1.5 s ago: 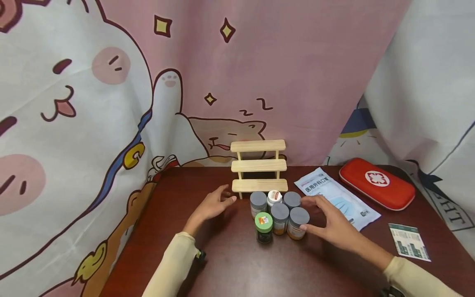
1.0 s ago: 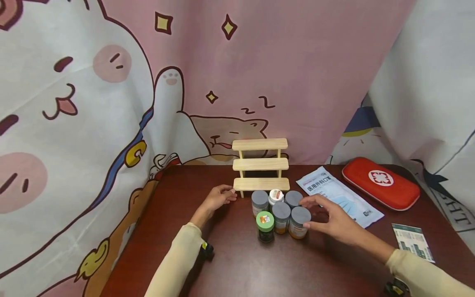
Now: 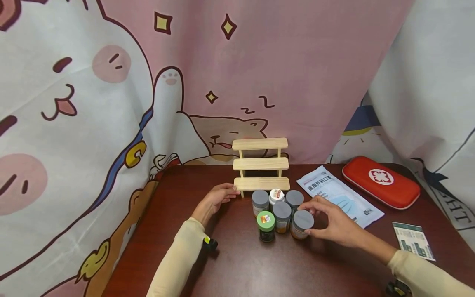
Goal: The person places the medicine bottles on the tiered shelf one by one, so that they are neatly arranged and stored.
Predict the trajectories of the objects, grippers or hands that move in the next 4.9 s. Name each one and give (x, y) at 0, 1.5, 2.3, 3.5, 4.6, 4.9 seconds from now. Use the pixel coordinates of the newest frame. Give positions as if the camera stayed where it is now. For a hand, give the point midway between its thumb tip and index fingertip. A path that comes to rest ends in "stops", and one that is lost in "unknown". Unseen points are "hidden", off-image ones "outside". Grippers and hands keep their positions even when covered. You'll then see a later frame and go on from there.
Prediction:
gray-capped medicine bottle: (301, 224) (301, 176) (271, 144) (245, 132) stops
right hand: (307, 221) (306, 166) (276, 135) (247, 122) (259, 131) (267, 149)

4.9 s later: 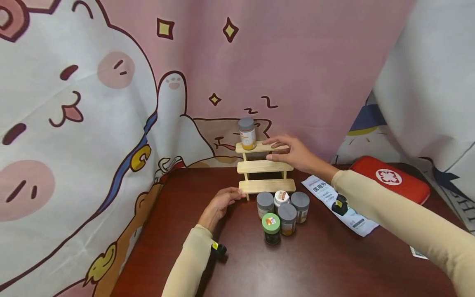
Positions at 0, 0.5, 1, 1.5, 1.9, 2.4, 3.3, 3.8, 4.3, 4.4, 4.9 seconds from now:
gray-capped medicine bottle: (300, 207) (300, 207) (300, 207) (299, 207) (300, 207) (302, 201) (293, 166) (280, 146) (272, 134) (270, 131) (266, 133)
right hand: (271, 150) (290, 179) (303, 196) (303, 201) (304, 201) (306, 195) (297, 157) (285, 135) (278, 124) (276, 122) (271, 123)

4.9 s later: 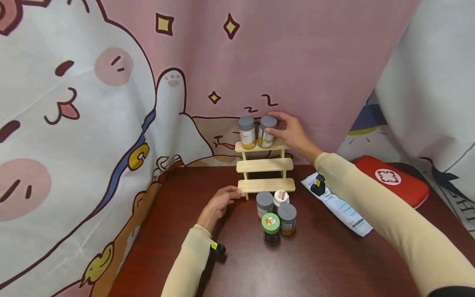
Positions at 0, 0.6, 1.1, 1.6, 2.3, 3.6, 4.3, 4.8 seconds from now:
right hand: (272, 122) (268, 124) (272, 126) (276, 137) (288, 170) (291, 212) (291, 216) (296, 217)

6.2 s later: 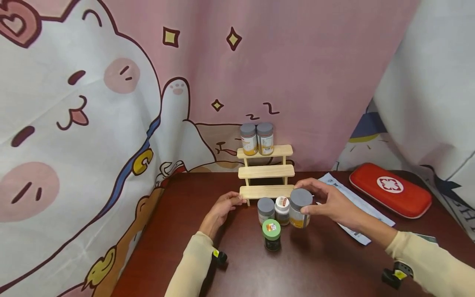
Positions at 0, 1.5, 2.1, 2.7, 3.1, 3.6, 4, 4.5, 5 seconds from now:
gray-capped medicine bottle: (300, 208) (290, 144) (285, 138) stops
right hand: (303, 198) (294, 135) (290, 128) (287, 128) (289, 133) (286, 154) (281, 176) (282, 210) (279, 226)

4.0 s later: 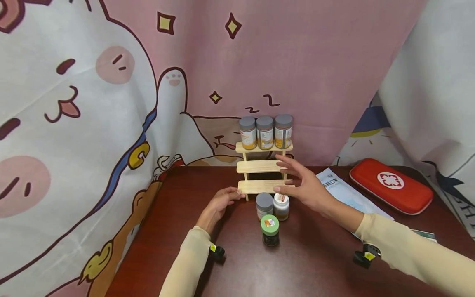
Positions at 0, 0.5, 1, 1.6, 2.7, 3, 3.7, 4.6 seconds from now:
dark bottle with green cap: (270, 229) (270, 229) (270, 229) (269, 230) (268, 233) (265, 226) (269, 184) (255, 160)
right hand: (281, 172) (281, 206) (277, 221) (273, 225) (271, 228) (269, 220) (274, 180) (260, 155)

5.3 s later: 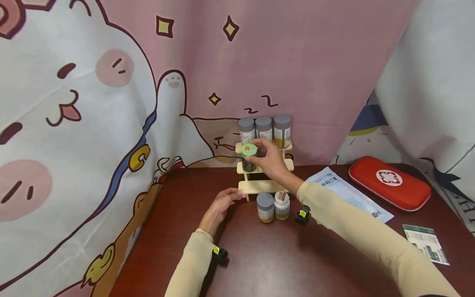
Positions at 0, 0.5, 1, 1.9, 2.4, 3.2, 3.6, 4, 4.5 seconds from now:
right hand: (253, 150) (249, 147) (249, 148) (260, 165) (274, 181) (285, 196) (285, 198) (285, 199) (284, 195)

